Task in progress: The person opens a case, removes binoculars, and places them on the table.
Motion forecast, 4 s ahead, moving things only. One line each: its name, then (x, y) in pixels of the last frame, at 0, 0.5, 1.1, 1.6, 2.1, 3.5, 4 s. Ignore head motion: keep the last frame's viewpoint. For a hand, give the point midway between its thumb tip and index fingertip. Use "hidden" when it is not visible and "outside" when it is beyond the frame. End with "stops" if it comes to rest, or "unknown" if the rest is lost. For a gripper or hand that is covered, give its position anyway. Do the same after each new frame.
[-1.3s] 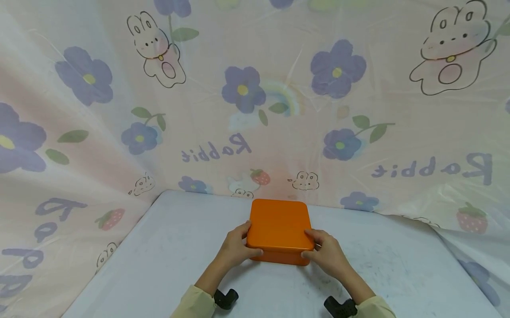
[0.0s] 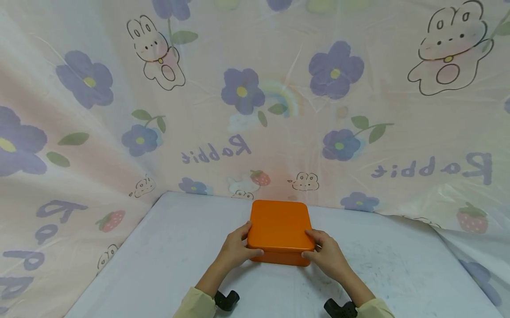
orange square lid: (280, 225) (280, 225) (280, 225) (281, 223) (280, 221) (255, 217) (244, 218)
left hand: (259, 236) (260, 236) (259, 236) (260, 234) (258, 233) (232, 231) (220, 234)
right hand: (307, 242) (307, 241) (307, 241) (307, 237) (306, 236) (283, 231) (272, 232)

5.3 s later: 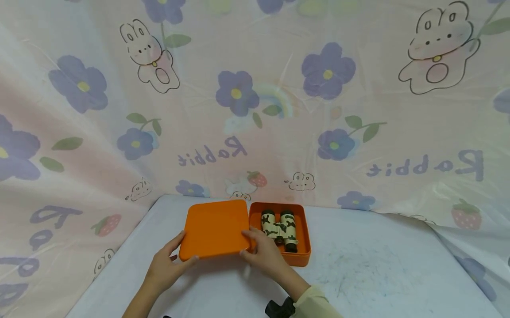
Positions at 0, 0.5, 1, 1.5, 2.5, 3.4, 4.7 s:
orange square lid: (216, 229) (212, 237) (208, 240) (204, 246) (203, 251) stops
left hand: (193, 243) (189, 253) (185, 257) (182, 261) (182, 269) (187, 259) (241, 242)
right hand: (243, 244) (237, 250) (232, 255) (228, 261) (228, 266) (224, 270) (276, 245)

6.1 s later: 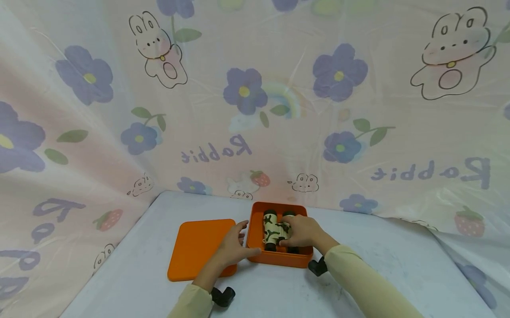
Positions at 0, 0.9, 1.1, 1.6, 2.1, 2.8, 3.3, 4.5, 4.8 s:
camouflage binoculars: (280, 231) (281, 230) (281, 230) (280, 229) (280, 228) (284, 221) (290, 219) (308, 216) (313, 215)
right hand: (282, 235) (281, 235) (281, 235) (281, 234) (280, 230) (285, 225) (290, 223) (308, 218) (315, 218)

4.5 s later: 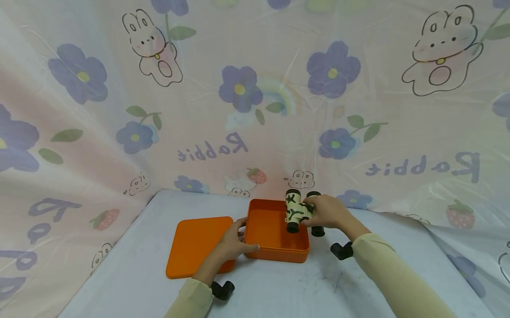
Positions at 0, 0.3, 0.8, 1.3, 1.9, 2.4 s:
camouflage binoculars: (304, 212) (309, 211) (319, 211) (330, 217) (336, 229) (338, 233)
right hand: (304, 214) (310, 214) (321, 213) (331, 220) (338, 230) (340, 236)

